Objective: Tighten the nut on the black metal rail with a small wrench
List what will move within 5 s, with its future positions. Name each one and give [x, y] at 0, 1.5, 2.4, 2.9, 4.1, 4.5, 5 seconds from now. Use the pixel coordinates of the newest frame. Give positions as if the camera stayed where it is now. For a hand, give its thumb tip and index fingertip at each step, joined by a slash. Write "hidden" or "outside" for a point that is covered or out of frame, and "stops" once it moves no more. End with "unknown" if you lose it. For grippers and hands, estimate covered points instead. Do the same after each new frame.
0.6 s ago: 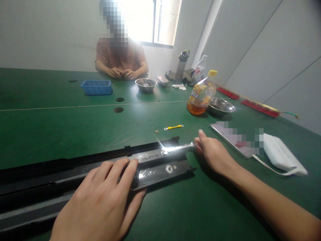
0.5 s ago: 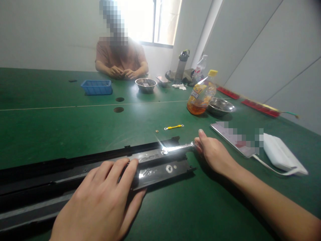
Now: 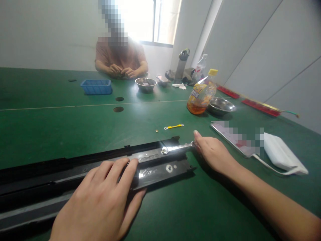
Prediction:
right hand: [192, 133]/[203, 152] [186, 134]/[192, 148] [187, 136]/[192, 149] [187, 135]/[192, 147] [191, 131]/[197, 155] stops

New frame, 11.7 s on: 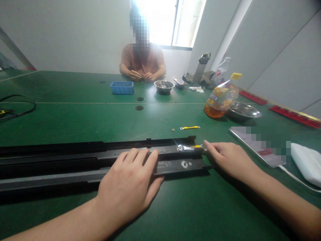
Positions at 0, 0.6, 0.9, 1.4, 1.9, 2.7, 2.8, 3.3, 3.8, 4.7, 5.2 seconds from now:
right hand: [203, 143]/[211, 160] [204, 143]/[209, 159] [204, 142]/[209, 158] [203, 143]/[209, 158] [204, 143]/[209, 159] [204, 143]/[208, 158] [204, 143]/[208, 158] [204, 142]/[209, 158] [205, 141]/[212, 157] [203, 141]/[208, 155] [201, 139]/[207, 153]

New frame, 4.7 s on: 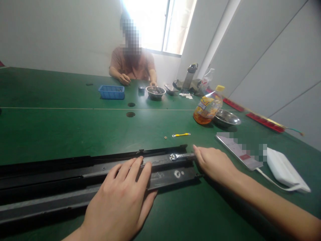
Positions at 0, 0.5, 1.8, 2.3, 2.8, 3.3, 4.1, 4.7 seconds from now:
right hand: [194, 148]/[198, 161] [191, 147]/[197, 160] [190, 149]/[194, 152] [190, 147]/[194, 150] [190, 148]/[194, 152] [190, 149]/[194, 153] [190, 149]/[202, 165] [199, 149]/[205, 167]

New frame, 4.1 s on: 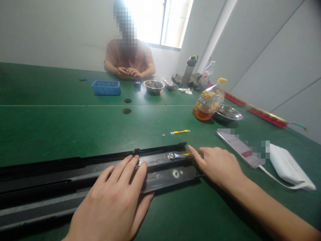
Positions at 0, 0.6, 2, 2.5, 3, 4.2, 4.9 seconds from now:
right hand: [189, 147]/[202, 164] [199, 147]/[206, 165] [195, 149]/[200, 165] stops

